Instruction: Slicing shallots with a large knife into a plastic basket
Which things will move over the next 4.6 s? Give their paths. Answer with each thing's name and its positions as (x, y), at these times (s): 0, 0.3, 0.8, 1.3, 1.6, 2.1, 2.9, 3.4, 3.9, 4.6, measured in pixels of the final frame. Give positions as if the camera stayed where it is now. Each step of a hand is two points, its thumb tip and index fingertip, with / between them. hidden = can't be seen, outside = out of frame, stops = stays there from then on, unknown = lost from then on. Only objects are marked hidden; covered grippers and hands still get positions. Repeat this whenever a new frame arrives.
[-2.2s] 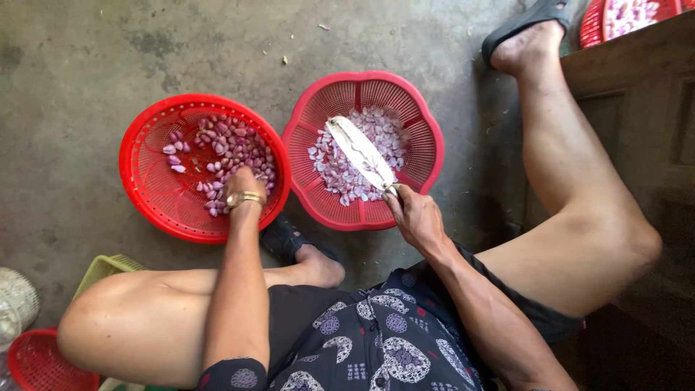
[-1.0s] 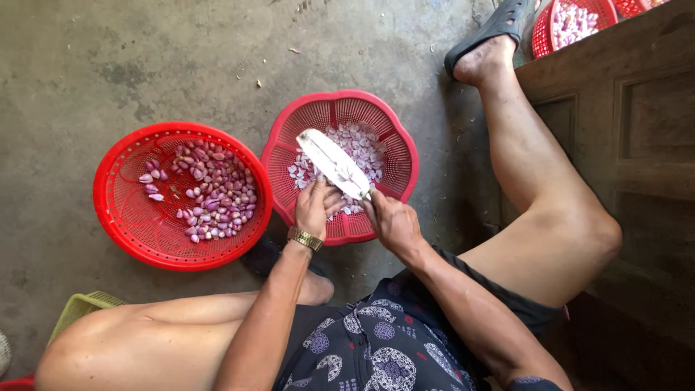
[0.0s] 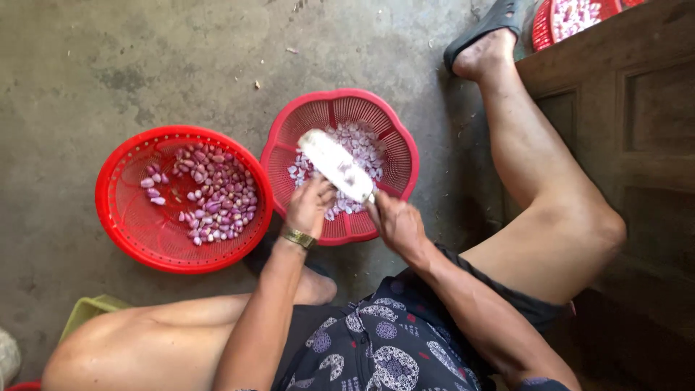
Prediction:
large steel slicing knife: (338, 166) (331, 184) (332, 182) (343, 160) (333, 164) (348, 156) (341, 162) (335, 166) (333, 168) (332, 180)
left hand: (317, 171)/(329, 175) (304, 167)/(316, 175) (312, 167)/(323, 169) (330, 181)/(322, 174) (349, 187)/(346, 175) (264, 167)/(261, 166) (221, 186)/(219, 182) (226, 190)/(224, 185) (216, 186)/(210, 176) (305, 168)/(319, 179)
right hand: (366, 208)/(373, 204) (366, 221)/(372, 213) (366, 220)/(372, 211) (374, 203)/(378, 184) (370, 210)/(371, 190) (382, 201)/(385, 183) (372, 204)/(376, 190) (368, 207)/(372, 194) (367, 208)/(369, 192) (366, 218)/(368, 203)

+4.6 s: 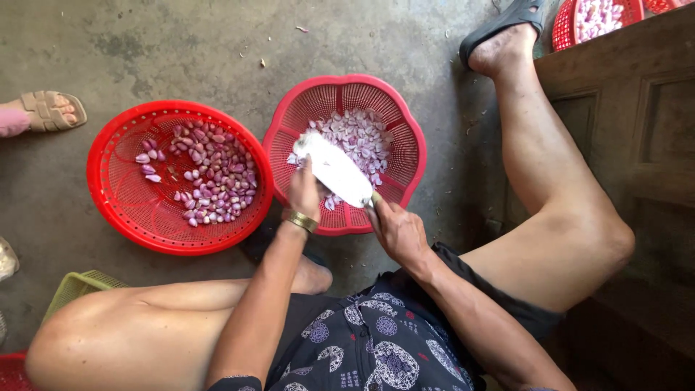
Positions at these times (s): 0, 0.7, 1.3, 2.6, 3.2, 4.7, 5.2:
large steel slicing knife: (336, 171) (337, 169) (336, 158) (345, 147) (342, 154) (332, 174) (345, 152)
left hand: (309, 156)/(321, 168) (309, 152)/(321, 163) (331, 159)/(333, 169) (341, 166)/(342, 169) (236, 168)/(230, 171) (306, 151)/(310, 165) (341, 157)/(346, 167)
right hand: (368, 211)/(371, 196) (362, 213)/(366, 204) (364, 204)/(368, 193) (370, 192)/(375, 184) (368, 196)/(376, 196) (364, 216)/(367, 203) (370, 198)/(374, 188)

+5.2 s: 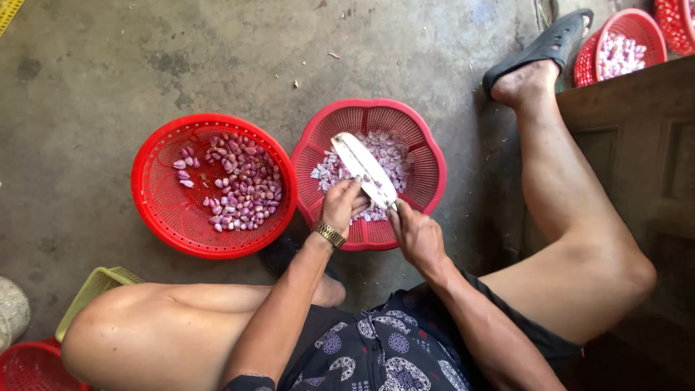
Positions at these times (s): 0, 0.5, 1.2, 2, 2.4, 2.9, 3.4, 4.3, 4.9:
large steel slicing knife: (366, 171) (358, 185) (358, 185) (388, 154) (380, 161) (359, 180) (357, 190) (363, 182) (361, 182)
left hand: (362, 175)/(366, 184) (350, 171)/(349, 174) (346, 174)/(345, 177) (334, 166)/(332, 167) (341, 172)/(340, 160) (340, 177)/(344, 170) (340, 172)/(342, 183) (349, 171)/(355, 181) (348, 167)/(353, 180)
right hand: (387, 216)/(392, 206) (385, 227)/(390, 219) (387, 229)/(392, 222) (407, 205)/(397, 209) (399, 207)/(393, 215) (386, 221)/(387, 216) (385, 230)/(393, 226) (390, 224)/(397, 215) (388, 225)/(393, 216)

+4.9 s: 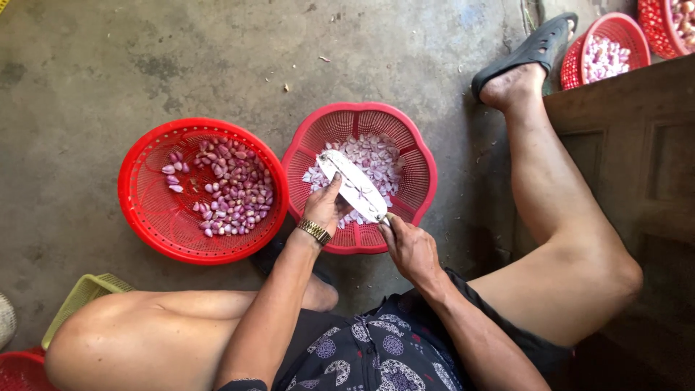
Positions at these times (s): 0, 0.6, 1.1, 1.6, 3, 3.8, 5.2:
large steel slicing knife: (354, 186) (361, 178) (358, 181) (356, 185) (350, 197) (352, 189) (364, 172)
left hand: (341, 171)/(346, 184) (229, 202)/(201, 195) (226, 186)/(220, 183) (247, 179)/(250, 178) (330, 173)/(334, 184) (343, 175)/(343, 179) (242, 186)/(240, 177)

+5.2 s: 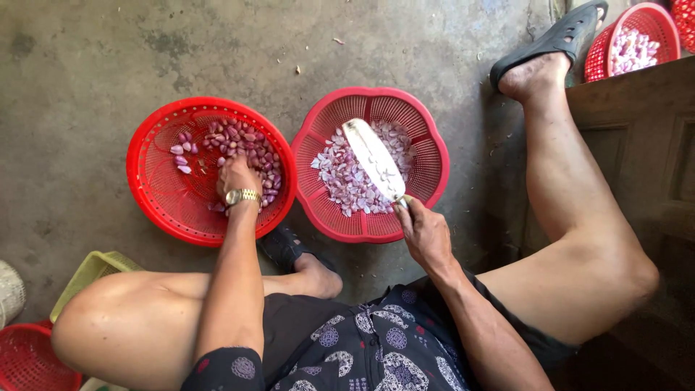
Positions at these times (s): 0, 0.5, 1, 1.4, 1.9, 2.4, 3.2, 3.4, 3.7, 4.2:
large steel slicing knife: (375, 160) (374, 162) (361, 170) (357, 180) (370, 159) (358, 176) (359, 171) (369, 161) (359, 169) (372, 160)
left hand: (250, 170)/(247, 160) (247, 169)/(245, 168) (298, 143)/(297, 151) (329, 161)/(341, 172) (358, 162)/(369, 173) (341, 157)/(346, 168) (347, 156)/(353, 165) (365, 168)/(371, 173) (345, 155)/(357, 160) (315, 156)/(322, 148)
right hand: (397, 207)/(399, 200) (396, 208)/(398, 202) (387, 212)/(388, 204) (384, 224)/(389, 211) (391, 207)/(397, 198) (382, 222)/(386, 214) (386, 217)/(391, 208) (391, 207)/(397, 200) (386, 214)/(391, 204) (393, 205)/(398, 197)

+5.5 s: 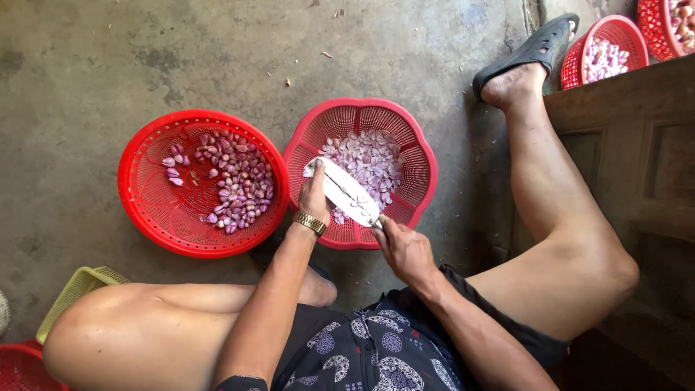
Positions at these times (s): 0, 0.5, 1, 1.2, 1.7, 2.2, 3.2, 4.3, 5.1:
large steel slicing knife: (344, 192) (354, 175) (348, 184) (365, 169) (355, 171) (351, 180) (363, 164) (337, 184) (347, 185)
left hand: (323, 161)/(335, 174) (341, 174)/(347, 179) (334, 169)/(340, 178) (356, 176)/(366, 185) (355, 175)/(358, 188) (331, 169)/(340, 179) (288, 156)/(285, 155) (315, 163)/(314, 152) (319, 164)/(330, 168)
right hand: (375, 232)/(378, 220) (376, 221)/(381, 216) (375, 228)/(378, 221) (387, 213)/(390, 208) (380, 215)/(385, 214) (379, 223)/(384, 216) (385, 210)/(390, 203) (372, 226)/(375, 214) (375, 229)/(380, 226)

